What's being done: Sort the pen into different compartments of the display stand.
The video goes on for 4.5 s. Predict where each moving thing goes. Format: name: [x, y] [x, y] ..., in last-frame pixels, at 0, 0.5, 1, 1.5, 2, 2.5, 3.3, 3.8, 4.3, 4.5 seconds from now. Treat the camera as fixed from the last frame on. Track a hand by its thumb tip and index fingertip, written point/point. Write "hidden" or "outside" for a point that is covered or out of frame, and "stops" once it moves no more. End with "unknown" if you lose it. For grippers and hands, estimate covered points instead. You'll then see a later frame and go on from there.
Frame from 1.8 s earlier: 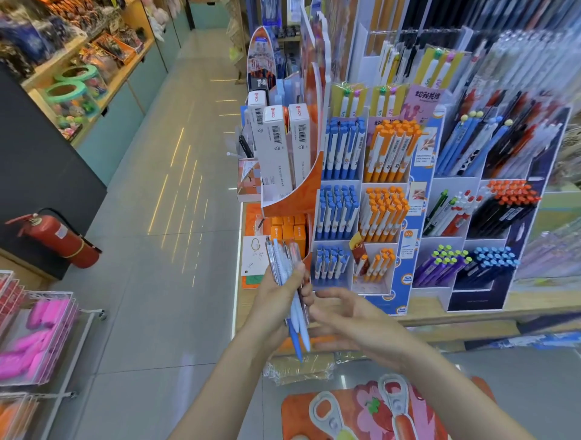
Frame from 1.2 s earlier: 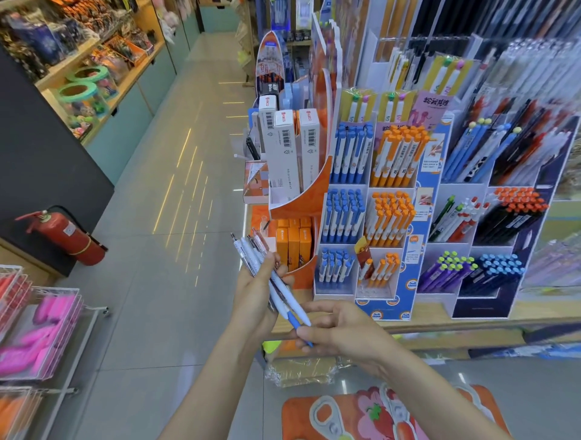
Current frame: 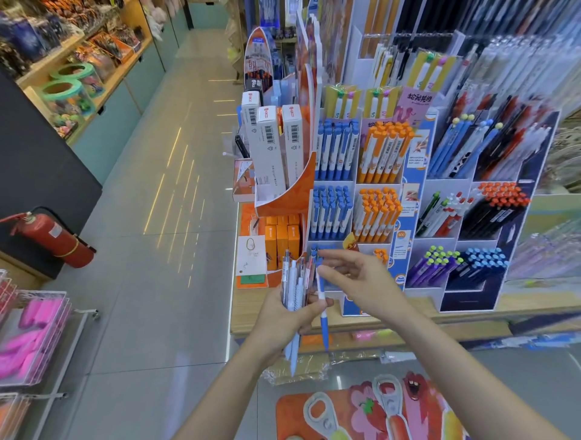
bunch of light blue and clear pens: [294, 304] [283, 315] [281, 318] [289, 319] [440, 302] outside outside outside outside outside
blue and white pen: [321, 298] [344, 266] [343, 272] [336, 269] hidden hidden hidden hidden hidden hidden
left hand: [325, 301]/[315, 294] [307, 294]/[304, 294] [308, 300]/[298, 298] [312, 300]/[309, 300] [478, 284]/[466, 296] outside outside outside outside outside
right hand: [319, 267]/[315, 253] [352, 256]/[353, 251] [347, 268]/[347, 265] [339, 268]/[344, 259] [473, 264]/[451, 269] outside outside outside outside outside

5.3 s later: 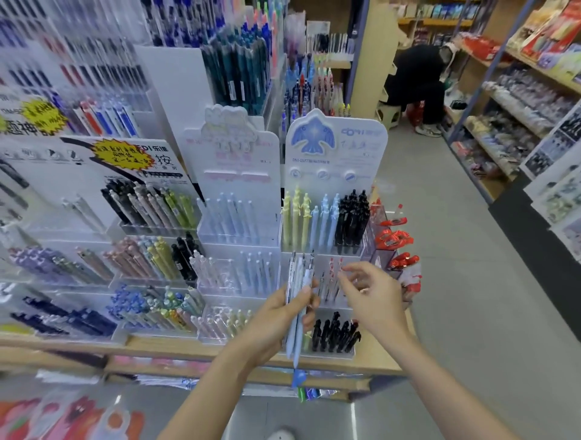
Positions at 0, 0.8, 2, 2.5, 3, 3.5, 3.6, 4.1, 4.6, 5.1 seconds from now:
bunch of light blue and clear pens: [298, 304] [254, 297] [237, 282] [238, 263] [247, 250] [263, 249] [263, 248] [263, 253] [312, 254] [313, 268]
clear pen with black ink: hidden [273, 280] [283, 269] [287, 271] [285, 272] [289, 269] [289, 269] hidden hidden hidden
clear pen with red ink: hidden hidden hidden hidden hidden [273, 237] [273, 236] [322, 196] [372, 264] [357, 287]
left hand: [311, 288]/[320, 287] [265, 272]/[277, 278] [249, 259]/[257, 271] [252, 239]/[259, 248] [259, 230]/[269, 239] [282, 239]/[291, 246] [283, 238]/[293, 244] [279, 243]/[290, 246] [326, 245]/[333, 254] [327, 253]/[332, 262]
right hand: [340, 274]/[342, 268] [295, 253]/[293, 248] [291, 256]/[291, 249] [294, 260]/[293, 250] [286, 256]/[287, 254] [272, 220]/[271, 219] [271, 219]/[270, 219] [342, 173]/[339, 167] [386, 245]/[383, 238] [362, 276]/[361, 268]

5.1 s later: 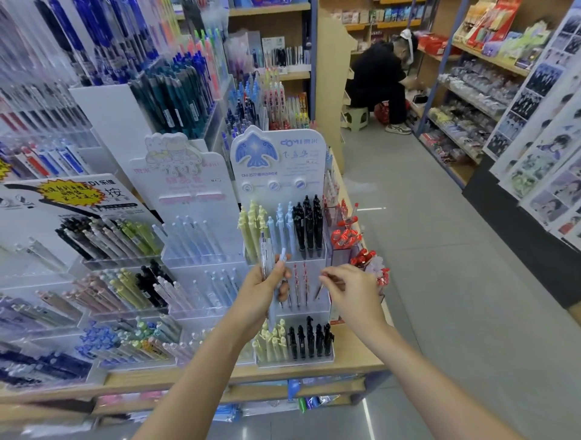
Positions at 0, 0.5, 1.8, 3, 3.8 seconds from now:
bunch of light blue and clear pens: [271, 277] [263, 287] [214, 264] [216, 260] [214, 265]
clear pen with black ink: hidden hidden [253, 256] [258, 280] [257, 281]
left hand: [283, 261]/[290, 268] [273, 267]/[282, 267] [219, 250]/[230, 251] stops
right hand: [323, 278]/[321, 270] [310, 279]/[314, 275] [252, 239]/[249, 233] [258, 261]/[256, 263] [257, 258]/[251, 255]

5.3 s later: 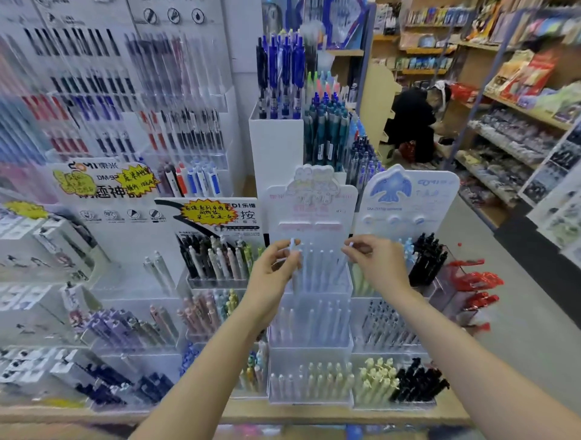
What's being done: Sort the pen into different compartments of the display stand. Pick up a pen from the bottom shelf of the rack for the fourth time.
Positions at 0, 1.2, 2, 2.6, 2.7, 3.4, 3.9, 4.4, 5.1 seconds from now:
light blue pen: [295, 265] [276, 266] [273, 270] hidden hidden hidden hidden hidden hidden
light blue pen: [343, 263] [336, 266] [321, 268] hidden hidden hidden hidden hidden hidden
left hand: [298, 250]/[300, 243] [271, 260]/[272, 250] [253, 261]/[251, 252] outside outside outside outside outside unknown
right hand: [344, 247]/[346, 244] [335, 259]/[336, 250] [310, 251]/[308, 233] outside outside outside outside outside unknown

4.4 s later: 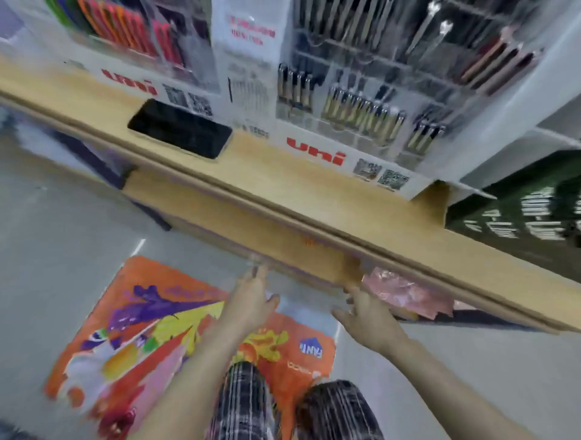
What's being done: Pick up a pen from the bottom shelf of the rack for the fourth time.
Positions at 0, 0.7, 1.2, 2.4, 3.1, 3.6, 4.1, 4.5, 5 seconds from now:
bunch of orange, blue and clear pens: [310, 240] [325, 219] [325, 214] [312, 218] [311, 220] [308, 220] [310, 224] [309, 220] [306, 217]
left hand: [275, 295]/[269, 270] [310, 224]/[298, 204] [321, 229]/[323, 208] [309, 252]/[311, 234] [310, 246]/[306, 221] [293, 245]/[291, 215] [298, 253]/[296, 216] [306, 247]/[307, 217] [309, 244]/[312, 218]
right hand: [330, 308]/[336, 286] [335, 220]/[351, 212] [331, 215]/[334, 209] [318, 196]/[324, 197] [312, 218]/[321, 216] [305, 203]/[304, 191] [316, 221]/[327, 207] [315, 226]/[324, 210] [313, 221]/[315, 208]

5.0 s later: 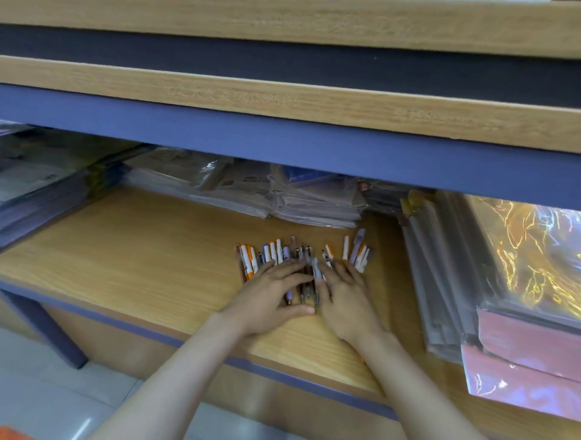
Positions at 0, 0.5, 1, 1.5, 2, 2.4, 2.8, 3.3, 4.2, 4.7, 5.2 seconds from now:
bunch of orange, blue and clear pens: [305, 272] [306, 278] [314, 276] [313, 277] [300, 253] [306, 263] [308, 267] [299, 262] [269, 266] [192, 274] [186, 252]
orange and white pen: hidden [360, 332] [359, 334] [378, 297] hidden hidden hidden hidden hidden [256, 231] [233, 229]
left hand: [319, 310]/[314, 273] [301, 270]/[250, 244] [329, 278]/[279, 247] [323, 281]/[277, 246] [296, 264]/[262, 234] [304, 246]/[275, 229] [329, 248]/[296, 242] [315, 247]/[292, 238] [286, 268]/[282, 258] [215, 282]/[223, 274] [204, 253]/[200, 248]
right hand: [318, 275]/[317, 259] [356, 266]/[358, 254] [330, 254]/[322, 255] [381, 307]/[373, 293] [315, 249]/[332, 249] [314, 250]/[313, 248] [320, 256]/[306, 252] [313, 268]/[310, 237] [305, 237]/[297, 238] [284, 237]/[285, 234] [220, 219]/[238, 220]

